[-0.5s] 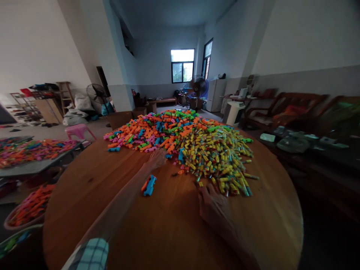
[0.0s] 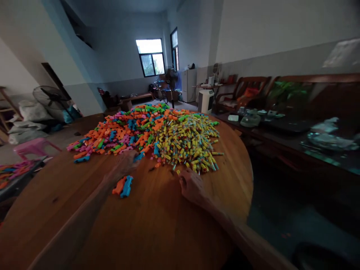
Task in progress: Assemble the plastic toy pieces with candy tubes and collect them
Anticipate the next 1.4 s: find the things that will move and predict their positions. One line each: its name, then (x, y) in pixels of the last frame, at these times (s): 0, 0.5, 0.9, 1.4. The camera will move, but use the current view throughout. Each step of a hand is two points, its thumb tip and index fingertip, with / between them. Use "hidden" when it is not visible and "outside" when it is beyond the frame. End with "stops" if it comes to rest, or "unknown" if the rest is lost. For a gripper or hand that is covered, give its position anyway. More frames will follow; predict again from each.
blue plastic toy piece: (139, 157) (162, 190) (159, 196) (160, 197)
yellow candy tube: (179, 173) (177, 186) (175, 199) (171, 199)
left hand: (142, 160)/(141, 159) (163, 187)/(159, 180) (157, 190)/(154, 190) (158, 191)/(156, 196)

